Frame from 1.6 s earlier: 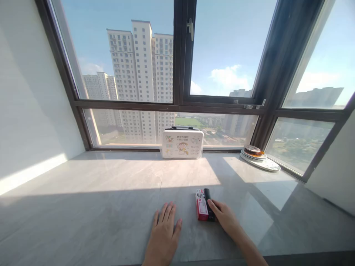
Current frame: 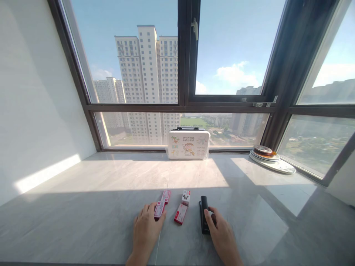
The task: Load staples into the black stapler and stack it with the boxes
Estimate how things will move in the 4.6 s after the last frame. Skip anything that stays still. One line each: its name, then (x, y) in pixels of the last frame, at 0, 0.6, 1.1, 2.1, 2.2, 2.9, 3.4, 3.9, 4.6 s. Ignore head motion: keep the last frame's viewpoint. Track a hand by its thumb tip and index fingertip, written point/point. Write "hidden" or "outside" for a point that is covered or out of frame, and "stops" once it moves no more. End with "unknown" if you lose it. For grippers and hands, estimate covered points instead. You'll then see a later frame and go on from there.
pink staple box: (181, 214) (183, 213) (188, 220) (187, 227) (188, 227) (186, 228) (183, 227) (184, 227) (188, 229)
left hand: (161, 212)/(158, 205) (183, 212)/(182, 204) (188, 228)/(187, 215) (184, 236)/(184, 225) (185, 237)/(184, 225) (182, 235)/(183, 223) (182, 237)/(184, 223) (182, 237)/(184, 222) (176, 229)/(176, 227)
right hand: (208, 211)/(206, 211) (210, 217)/(207, 219) (209, 212)/(205, 202) (217, 213)/(216, 219) (200, 220)/(201, 230) (185, 213)/(185, 216) (182, 212)/(182, 214) (182, 211)/(182, 211) (198, 220)/(198, 223)

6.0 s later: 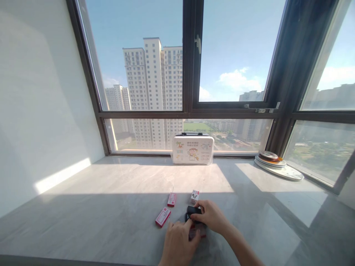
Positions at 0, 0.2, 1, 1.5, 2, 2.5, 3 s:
black stapler: (195, 214) (202, 213) (205, 214) (216, 221) (175, 217) (163, 214) (164, 214)
pink staple box: (199, 232) (200, 231) hidden hidden hidden hidden (154, 224)
pink staple box: (172, 199) (172, 199) (174, 200) hidden hidden hidden (152, 206)
small white box: (195, 197) (195, 197) (195, 197) (195, 196) (168, 206) (157, 205) (158, 206)
left hand: (197, 230)/(195, 230) (204, 237)/(200, 230) (178, 215)/(177, 196) (198, 206)/(199, 193) (167, 216)/(172, 204) (154, 212)/(160, 203) (197, 219)/(198, 206)
right hand: (194, 219)/(197, 213) (200, 214)/(203, 211) (203, 214)/(206, 212) (212, 212)/(210, 219) (173, 209)/(170, 206) (163, 208)/(162, 202) (207, 212)/(204, 203)

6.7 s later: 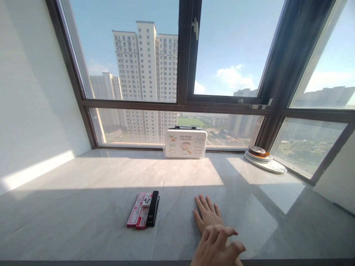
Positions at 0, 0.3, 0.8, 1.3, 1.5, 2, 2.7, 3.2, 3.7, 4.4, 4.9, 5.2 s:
black stapler: (153, 208) (153, 208) (155, 209) (185, 216) (182, 211) (195, 203) (194, 204) stops
pink staple box: (142, 218) (142, 218) (142, 218) (142, 218) (142, 218) (142, 218) (181, 236) (191, 223) (182, 223) (193, 225) stops
strip of metal staples: hidden hidden hidden hidden hidden hidden hidden hidden hidden (193, 222) (188, 210) (183, 209)
right hand: (197, 212)/(197, 198) (199, 209)/(196, 199) (154, 201)/(158, 195) (185, 208)/(180, 200) (180, 202)/(179, 199) (222, 198)/(214, 197) (189, 223)/(191, 233) (199, 218)/(198, 218) (191, 220)/(189, 221) (199, 231)/(198, 221) (188, 214)/(185, 212) (183, 211)/(180, 210)

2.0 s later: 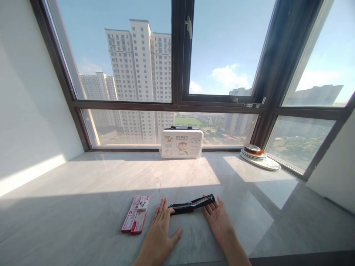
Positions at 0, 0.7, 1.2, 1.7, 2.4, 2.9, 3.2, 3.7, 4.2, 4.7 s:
black stapler: (191, 205) (190, 206) (190, 206) (190, 206) (190, 206) (192, 208) (191, 208) (191, 208) (193, 210) (185, 211)
pink staple box: (139, 222) (177, 239) (188, 225) (178, 227) (189, 228) stops
strip of metal staples: hidden hidden hidden hidden (190, 224) (184, 213) (179, 211) hidden hidden hidden
left hand: (177, 226)/(175, 212) (173, 247)/(180, 237) (177, 234)/(180, 216) (179, 234)/(180, 218) (181, 224)/(182, 224) (177, 219)/(175, 214) (177, 220)/(176, 216) stops
right hand: (218, 198)/(210, 198) (185, 226)/(187, 236) (195, 220)/(194, 220) (187, 223)/(185, 223) (195, 234)/(194, 223) (184, 217)/(181, 215) (179, 213)/(176, 213) (184, 212)/(185, 216) (209, 202)/(209, 204) (184, 204)/(188, 204)

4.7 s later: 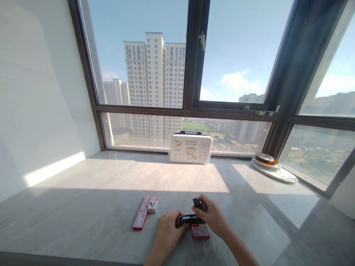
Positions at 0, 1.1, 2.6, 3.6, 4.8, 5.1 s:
black stapler: (194, 215) (211, 230) (198, 223) stops
pink staple box: (200, 231) (190, 230) (189, 233) hidden hidden hidden
pink staple box: (140, 219) (140, 219) (163, 228) (191, 230) hidden hidden
pink staple box: (146, 203) (146, 203) (146, 203) (146, 203) (191, 228) (191, 227)
left hand: (186, 224)/(184, 221) (187, 243)/(191, 219) (162, 236)/(163, 228) (192, 237)/(192, 214) (194, 244)/(193, 217) (196, 247)/(192, 215)
right hand: (193, 208)/(197, 208) (211, 219)/(206, 224) (199, 218)/(198, 217) (198, 218)/(196, 216) (198, 218)/(195, 216) (200, 217)/(197, 213)

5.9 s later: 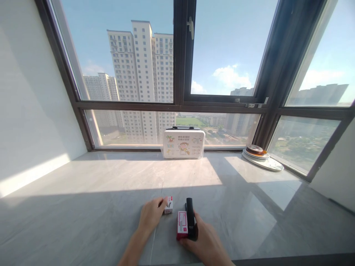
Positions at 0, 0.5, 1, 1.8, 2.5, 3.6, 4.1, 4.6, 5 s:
black stapler: (191, 218) (187, 216) (212, 206) (235, 204) stops
pink staple box: (182, 239) (179, 238) (205, 221) (229, 216) stops
pink staple box: (182, 235) (178, 234) (205, 217) (229, 212) stops
pink staple box: (183, 223) (178, 222) (206, 211) (231, 207) stops
small white box: (168, 205) (177, 205) (202, 197) (221, 195) stops
left hand: (167, 198)/(164, 210) (174, 201)/(172, 215) (199, 195)/(196, 205) (196, 190)/(192, 196) (212, 249)/(212, 255) unknown
right hand: (186, 241)/(188, 211) (184, 241)/(181, 219) (211, 228)/(209, 216) (251, 230)/(253, 227) (189, 197)/(191, 203) (188, 194)/(189, 200) (188, 194)/(189, 200) (189, 193)/(189, 201) (192, 199)/(189, 208)

